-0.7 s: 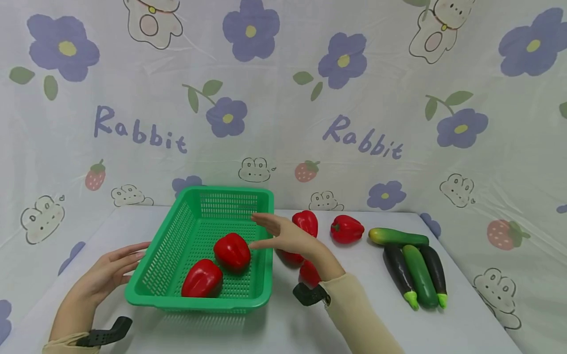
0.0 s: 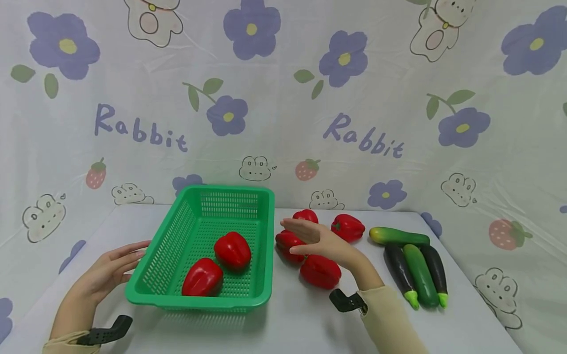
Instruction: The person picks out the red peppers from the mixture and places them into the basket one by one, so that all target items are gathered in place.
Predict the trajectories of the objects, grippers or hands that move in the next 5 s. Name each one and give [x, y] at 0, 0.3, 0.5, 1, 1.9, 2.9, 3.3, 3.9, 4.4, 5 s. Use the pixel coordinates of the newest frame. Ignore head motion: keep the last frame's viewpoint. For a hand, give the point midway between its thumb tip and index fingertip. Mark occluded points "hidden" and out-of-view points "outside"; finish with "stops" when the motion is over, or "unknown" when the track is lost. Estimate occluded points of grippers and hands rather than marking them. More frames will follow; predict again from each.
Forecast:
red bell pepper: [320, 271] [320, 271] [320, 271] [320, 271] [320, 269] [320, 268] [321, 263] [322, 252] [316, 238] [297, 223]
right hand: [293, 230] [303, 233] [310, 236] [320, 241] [322, 253] [322, 254] [324, 249] [325, 239] [319, 227] [304, 213]

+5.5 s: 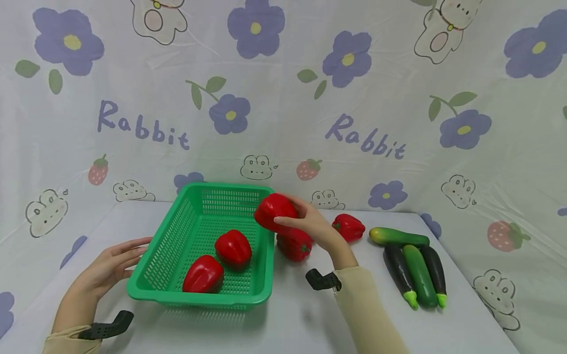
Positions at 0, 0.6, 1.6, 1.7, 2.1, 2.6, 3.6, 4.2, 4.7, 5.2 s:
red bell pepper: [276, 213] [253, 213] [228, 244] [229, 248] [236, 259] [238, 267] [237, 278] stops
right hand: [283, 204] [260, 203] [237, 232] [237, 236] [242, 247] [243, 254] [242, 268] [240, 268] [236, 256] [252, 231]

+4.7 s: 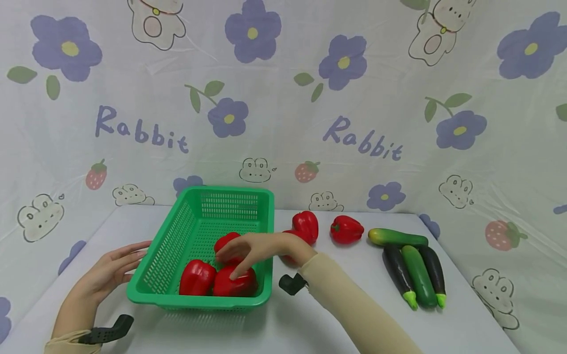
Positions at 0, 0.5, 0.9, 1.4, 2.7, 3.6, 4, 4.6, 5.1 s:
red bell pepper: [291, 247] [291, 247] [291, 247] [291, 247] [291, 247] [287, 249] [288, 246] [289, 228] [288, 216]
right hand: [235, 258] [251, 233] [270, 221] [287, 221] [300, 229] [296, 239] [297, 236] [299, 223] [299, 212]

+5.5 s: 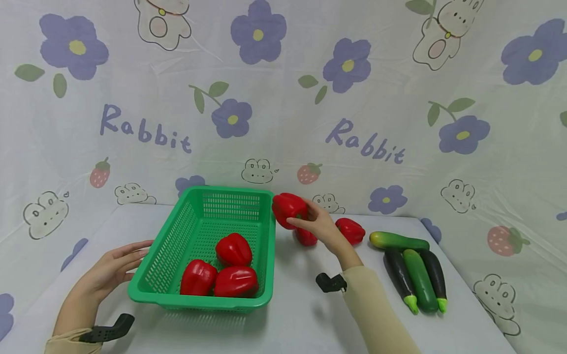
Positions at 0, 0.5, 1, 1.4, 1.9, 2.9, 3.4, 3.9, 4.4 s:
red bell pepper: [290, 210] [278, 205] [267, 204] [255, 208] [239, 212] [213, 225] [200, 238] stops
right hand: [297, 206] [286, 201] [275, 201] [263, 204] [249, 207] [224, 219] [213, 231] [208, 235] [210, 236]

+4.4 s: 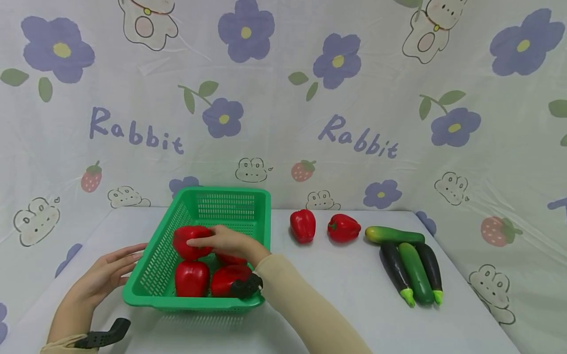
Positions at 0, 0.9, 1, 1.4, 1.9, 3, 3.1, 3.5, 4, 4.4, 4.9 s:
red bell pepper: [193, 242] [204, 244] [204, 244] [205, 245] [205, 246] [205, 250] stops
right hand: [205, 237] [217, 239] [217, 240] [217, 241] [216, 242] [215, 240] [215, 236] [222, 219] [247, 200] [271, 197] [296, 201]

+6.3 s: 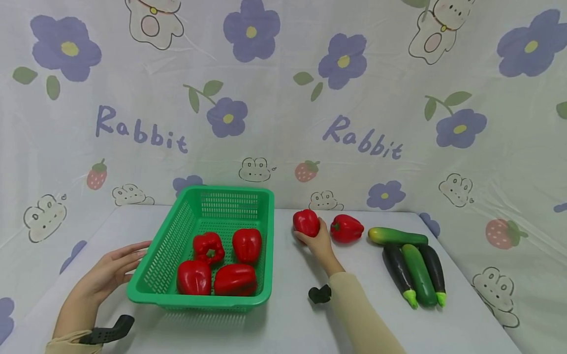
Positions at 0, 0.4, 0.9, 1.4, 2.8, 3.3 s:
red bell pepper: [306, 223] [307, 221] [305, 210] [293, 194] [256, 189] [245, 194]
right hand: [311, 220] [310, 219] [309, 209] [298, 194] [264, 189] [254, 191]

